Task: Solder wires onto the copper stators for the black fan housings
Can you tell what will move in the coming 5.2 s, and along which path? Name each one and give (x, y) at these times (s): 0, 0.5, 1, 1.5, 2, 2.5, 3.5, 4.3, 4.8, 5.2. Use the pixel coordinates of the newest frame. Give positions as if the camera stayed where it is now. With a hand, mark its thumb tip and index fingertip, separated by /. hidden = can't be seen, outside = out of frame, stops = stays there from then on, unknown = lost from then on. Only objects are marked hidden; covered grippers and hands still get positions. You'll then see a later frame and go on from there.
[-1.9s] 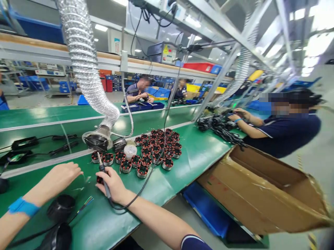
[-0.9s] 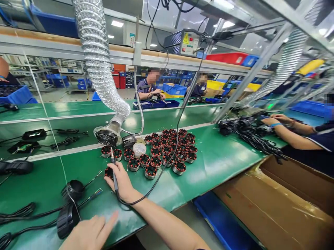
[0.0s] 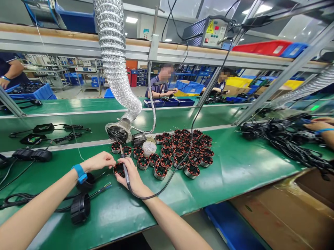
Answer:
soldering iron: (125, 171) (126, 171) (126, 170) (126, 171) (126, 170) (123, 170) (108, 164) (112, 164) (113, 164) (116, 163)
copper-wound stator: (119, 169) (119, 170) (119, 169) (120, 169) (119, 170) (116, 168) (106, 166) (110, 166) stops
black fan housing with cable: (86, 183) (86, 183) (86, 183) (88, 184) (86, 183) (86, 171) hidden hidden hidden hidden
left hand: (117, 162)/(111, 168) (117, 161)/(111, 165) (112, 177)/(110, 178) (118, 168)/(115, 174) (111, 167)/(104, 172) (101, 161)/(96, 169) (103, 163)/(105, 164) (102, 166)/(100, 172) (102, 163)/(100, 170) (104, 162)/(104, 167)
right hand: (118, 175)/(118, 161) (118, 175)/(118, 160) (118, 174)/(119, 160) (119, 175)/(118, 161) (119, 175)/(117, 161) (116, 174)/(115, 161) (98, 166)/(100, 155) (103, 164)/(104, 156) (105, 163)/(106, 155) (107, 162)/(109, 155)

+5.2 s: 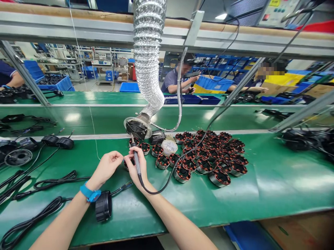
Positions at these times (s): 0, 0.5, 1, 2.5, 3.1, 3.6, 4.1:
soldering iron: (136, 159) (147, 155) (144, 157) (147, 155) (135, 157) (129, 158) (131, 159)
right hand: (126, 157)/(129, 150) (142, 150)/(135, 149) (138, 152)/(132, 154) (141, 149)/(135, 152) (129, 154)/(126, 145) (125, 157)/(120, 148) (126, 159)/(123, 148)

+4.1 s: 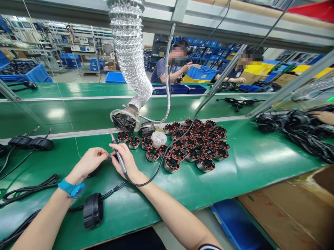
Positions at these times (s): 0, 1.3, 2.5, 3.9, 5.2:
soldering iron: (119, 156) (136, 158) (136, 155) (118, 161) (136, 168)
right hand: (114, 156)/(109, 145) (126, 153)/(120, 155) (128, 150)/(122, 152) (114, 158)/(107, 151) (129, 162)/(123, 161)

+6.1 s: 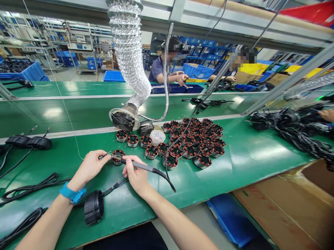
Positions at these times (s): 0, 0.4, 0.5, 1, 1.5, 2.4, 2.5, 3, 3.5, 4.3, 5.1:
soldering iron: (136, 164) (135, 163) (135, 163) (138, 163) (125, 158) (127, 156) (127, 157) (128, 157) (127, 157) (127, 159) (131, 155)
copper-wound stator: (118, 157) (118, 157) (118, 157) (118, 157) (118, 157) (122, 157) (122, 157) (122, 157) (121, 157) (121, 158) (102, 145)
black fan housing with cable: hidden hidden hidden hidden hidden hidden hidden hidden hidden (93, 170) (81, 150)
left hand: (113, 155)/(110, 160) (113, 154)/(110, 160) (113, 154)/(110, 161) (114, 155)/(110, 161) (114, 155)/(110, 161) (116, 158)/(109, 164) (118, 157)/(109, 164) (118, 156)/(111, 163) (116, 154)/(111, 159) (112, 152)/(108, 159) (98, 135)/(95, 136)
right hand: (127, 158)/(122, 159) (127, 158)/(122, 158) (128, 157)/(122, 158) (130, 157)/(125, 157) (116, 161)/(117, 147) (119, 163)/(119, 147) (119, 163)/(119, 147) (119, 163)/(119, 147) (118, 163)/(118, 147) (117, 164)/(117, 148) (125, 152)/(122, 144)

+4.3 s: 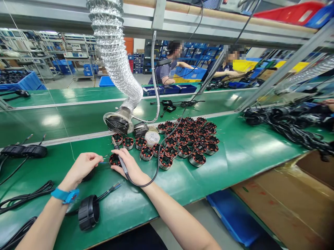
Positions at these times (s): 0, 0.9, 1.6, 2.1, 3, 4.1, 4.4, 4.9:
copper-wound stator: (115, 161) (97, 149) stops
copper-wound stator: (128, 143) (128, 143) (126, 146) (117, 156) (112, 160) (111, 159) (110, 160) (114, 159)
black fan housing with cable: (88, 175) (76, 156) (71, 156) (71, 157) (70, 160) stops
left hand: (106, 156)/(103, 163) (93, 139)/(90, 141) (81, 146)/(77, 151) unknown
right hand: (112, 167)/(111, 151) (120, 155)/(116, 147) (123, 157)/(114, 149) (117, 165)/(112, 152) (113, 165)/(110, 152) (112, 165)/(111, 151) (110, 165)/(110, 151) (114, 164)/(113, 150)

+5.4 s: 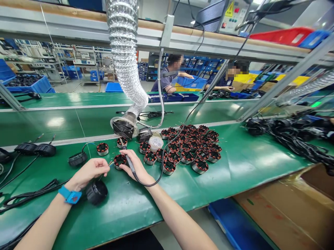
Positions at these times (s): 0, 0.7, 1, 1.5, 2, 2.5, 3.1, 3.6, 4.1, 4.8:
soldering iron: (129, 160) (119, 159) (116, 159) (122, 162) (119, 161) (129, 156) (129, 161) (130, 160) (127, 160) (113, 160)
copper-wound stator: (120, 161) (113, 165) (111, 165) (114, 166) (113, 165) (115, 165) (115, 165) (115, 165) (115, 165) (112, 165)
black fan housing with cable: (97, 192) (95, 187) (98, 191) (97, 190) (97, 184) (96, 182) (97, 181) (97, 181) (97, 181) (97, 184)
left hand: (112, 169)/(107, 173) (108, 159)/(107, 164) (113, 166)/(114, 170) (110, 161)/(108, 167) (110, 158)/(107, 162) (109, 157)/(106, 161) (108, 157)/(106, 161) (108, 157)/(106, 161) (108, 157)/(107, 160) (109, 159)/(107, 165)
right hand: (120, 166)/(120, 152) (109, 158)/(109, 148) (107, 161)/(106, 150) (114, 159)/(111, 151) (114, 158)/(109, 152) (121, 152)/(117, 155) (118, 157)/(114, 160) (120, 156)/(116, 158) (118, 155)/(113, 155) (111, 159)/(104, 152)

